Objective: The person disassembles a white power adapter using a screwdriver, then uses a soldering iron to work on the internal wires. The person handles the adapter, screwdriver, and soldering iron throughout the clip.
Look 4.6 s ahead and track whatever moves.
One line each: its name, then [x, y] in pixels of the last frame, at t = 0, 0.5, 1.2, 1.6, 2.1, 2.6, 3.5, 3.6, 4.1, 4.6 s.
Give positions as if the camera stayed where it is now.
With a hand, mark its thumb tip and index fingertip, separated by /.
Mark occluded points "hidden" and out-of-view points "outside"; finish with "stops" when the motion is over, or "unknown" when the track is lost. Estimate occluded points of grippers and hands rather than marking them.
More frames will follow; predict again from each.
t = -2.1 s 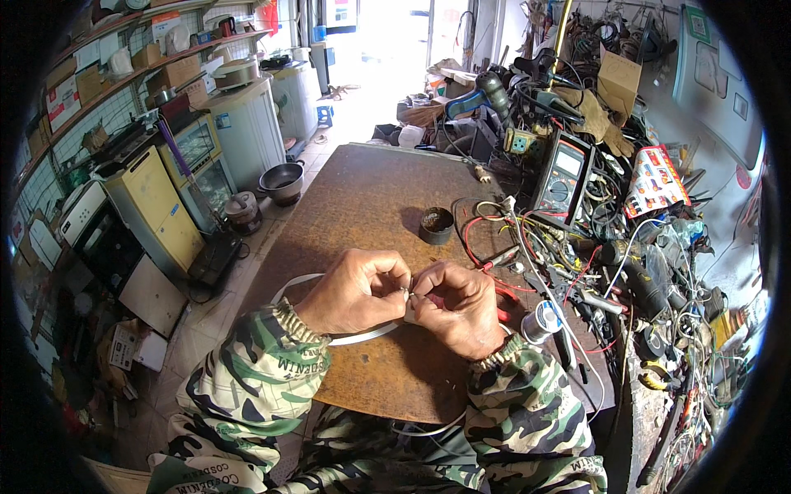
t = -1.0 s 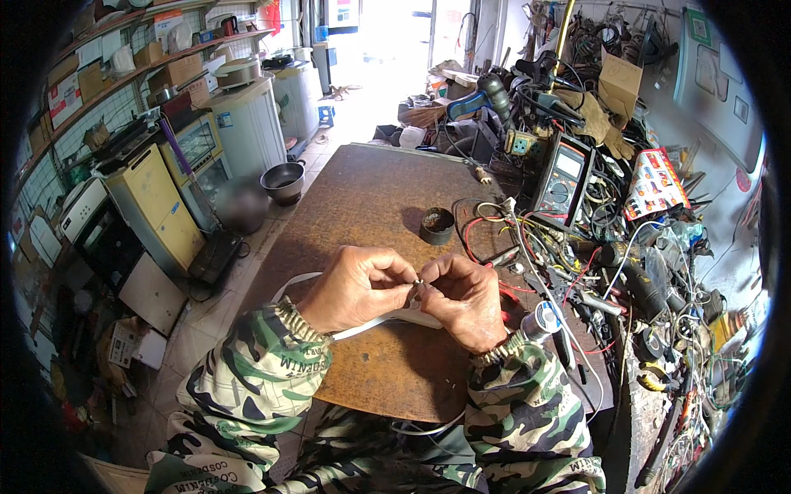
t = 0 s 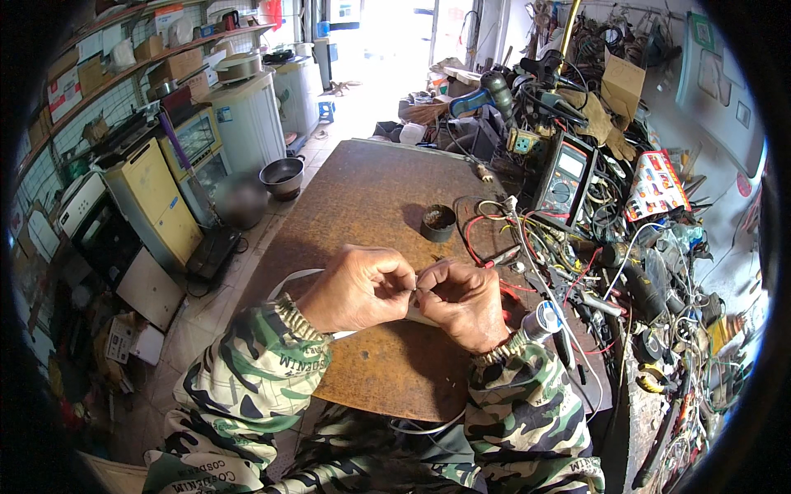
white cable with stripped wire ends: [413, 291] [413, 298] [417, 284] [416, 271] [413, 274] [417, 275] [410, 266] [409, 267] [390, 243] [375, 224]
white and pink power adapter: [418, 314] [418, 314] [418, 314] [418, 314] [418, 314] [418, 314] [418, 314] [418, 314] [411, 298] [402, 298]
left hand: [409, 297]/[409, 289] [405, 301]/[408, 292] [413, 292]/[413, 277] [410, 277]/[416, 269] [408, 280]/[411, 271] [410, 281]/[413, 274] [406, 269]/[407, 266] [406, 269]/[405, 267] [390, 246]/[391, 246] [376, 224]/[376, 231]
right hand: [417, 297]/[421, 295] [420, 295]/[424, 295] [427, 281]/[429, 281] [425, 280]/[428, 270] [421, 283]/[423, 276] [425, 281]/[425, 280] [420, 281]/[422, 272] [419, 281]/[421, 273] [450, 257]/[453, 257] [529, 235]/[525, 239]

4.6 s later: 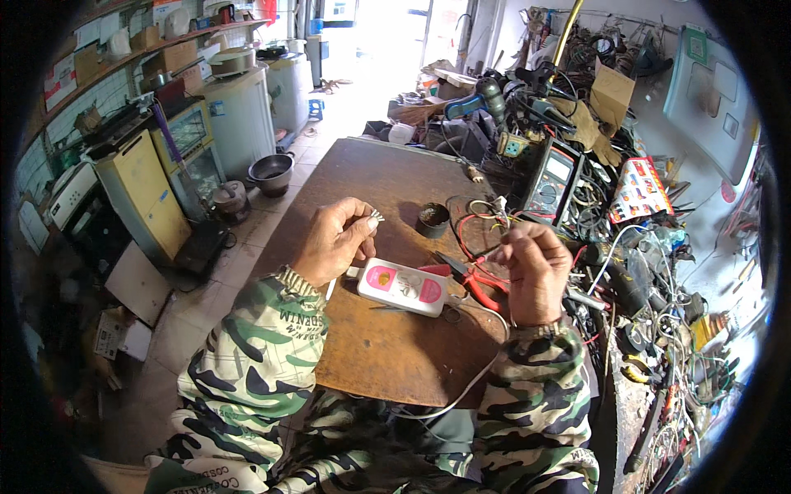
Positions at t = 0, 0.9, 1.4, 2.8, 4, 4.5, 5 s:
white cable with stripped wire ends: [373, 219] [395, 242] [389, 247] [381, 238] [397, 238] [371, 230] [377, 234]
white power plug with cord: [499, 204] [499, 204] [504, 182] [516, 141] stops
left hand: [374, 219]/[373, 226] [391, 243]/[389, 241] [387, 250]/[381, 246] [377, 241]/[374, 239] [394, 240]/[393, 238] [371, 230]/[371, 233] [373, 237]/[371, 236]
right hand: [518, 231]/[514, 234] [518, 210]/[528, 213] [506, 191]/[514, 192] [512, 149]/[523, 148] [421, 304]/[432, 266] [431, 293]/[441, 273] [566, 247]/[571, 249]

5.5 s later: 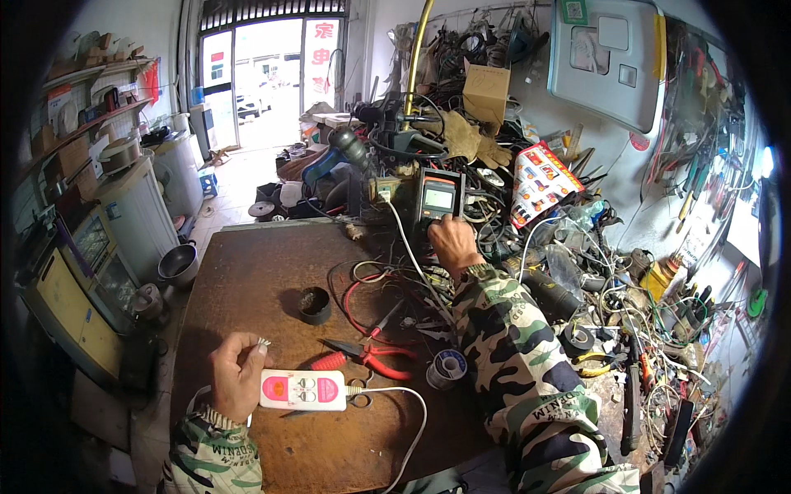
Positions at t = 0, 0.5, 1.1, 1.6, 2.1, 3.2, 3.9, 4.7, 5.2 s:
white cable with stripped wire ends: [262, 343] [265, 344] [264, 342] [267, 340] [274, 337] [261, 342] [266, 344] [262, 326] [268, 325]
left hand: [261, 346]/[261, 348] [264, 348]/[264, 345] [262, 347]/[262, 346] [265, 344]/[266, 343] [266, 344]/[265, 343] [261, 346]/[262, 348] [265, 347]/[265, 346] [262, 330]/[263, 329] [266, 330]/[266, 329]
right hand: [440, 233]/[443, 233] [435, 228]/[439, 233] [442, 227]/[444, 228] [444, 229]/[447, 228] [445, 227]/[449, 228] [473, 263]/[480, 264] [468, 243]/[474, 242] [484, 403]/[494, 391] [510, 407]/[518, 389]

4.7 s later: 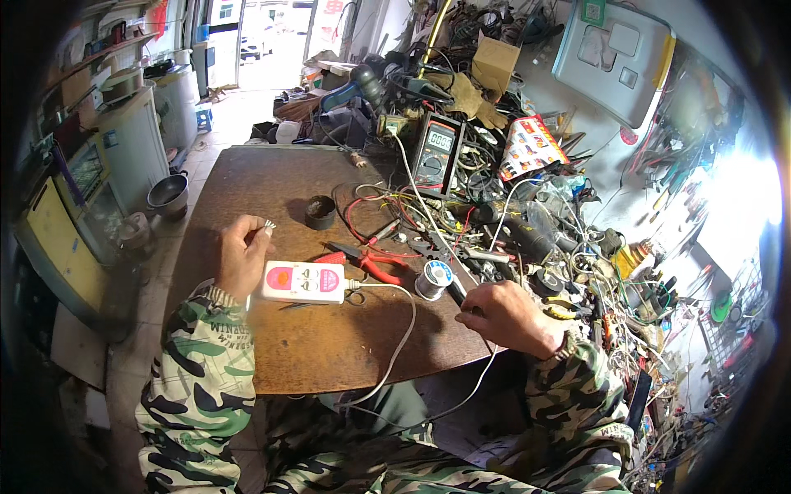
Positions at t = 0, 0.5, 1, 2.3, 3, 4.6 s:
red and black multimeter probes with leads: [383, 232] [383, 232] [383, 232] [393, 240] [438, 214] [519, 172]
right hand: [464, 317]/[473, 309] [484, 332]/[493, 317] [424, 330]/[413, 319] [403, 219]/[420, 215] [436, 210]/[442, 209] [513, 179]/[514, 178]

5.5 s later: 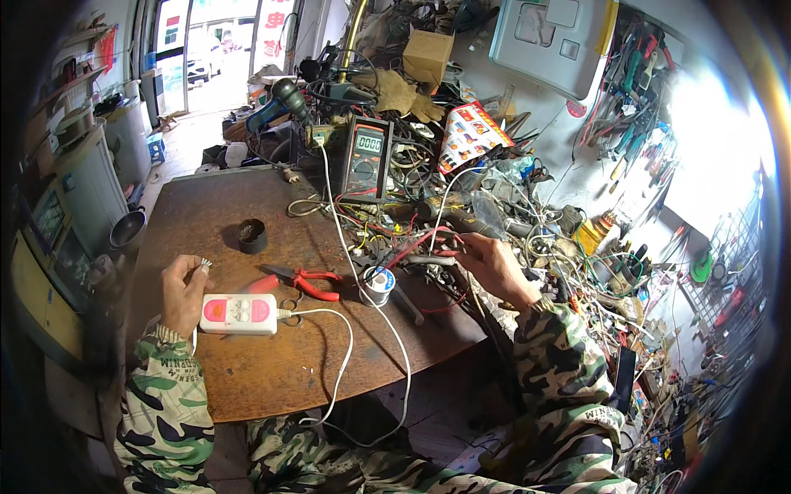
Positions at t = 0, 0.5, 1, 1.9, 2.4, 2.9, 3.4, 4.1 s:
red and black multimeter probes with leads: [462, 247] [457, 208] [460, 246] [475, 228] [477, 228] [456, 260] [429, 274] [525, 197]
right hand: [466, 256]/[475, 253] [456, 208]/[460, 211] [458, 231]/[450, 229] [469, 218]/[480, 206] [468, 218]/[472, 217] [441, 259]/[450, 257] [417, 286]/[430, 275] [521, 183]/[516, 199]

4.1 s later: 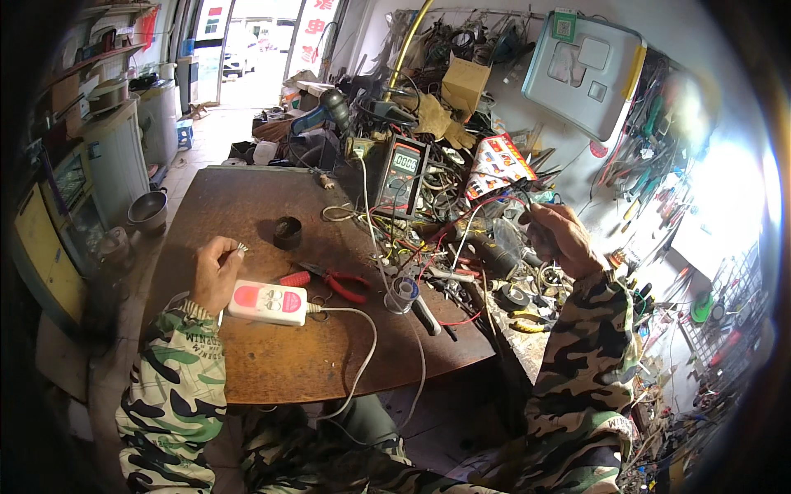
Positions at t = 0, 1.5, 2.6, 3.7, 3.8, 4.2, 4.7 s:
white cable with stripped wire ends: [240, 248] [239, 252] [256, 255] [260, 259] [261, 261] [262, 267] [280, 262]
red and black multimeter probes with leads: [536, 225] [540, 96] [340, 265] [342, 262] [335, 263] [334, 279] [333, 270]
left hand: [240, 253]/[241, 253] [239, 256]/[238, 256] [256, 259]/[256, 259] [259, 262]/[261, 264] [260, 264]/[262, 266] [262, 270]/[264, 271] [278, 265]/[280, 268]
right hand: [534, 212]/[528, 226] [532, 60]/[529, 66] [355, 218]/[337, 240] [321, 274]/[321, 270] [317, 277]/[318, 272] [318, 295]/[316, 287] [313, 289]/[315, 285]

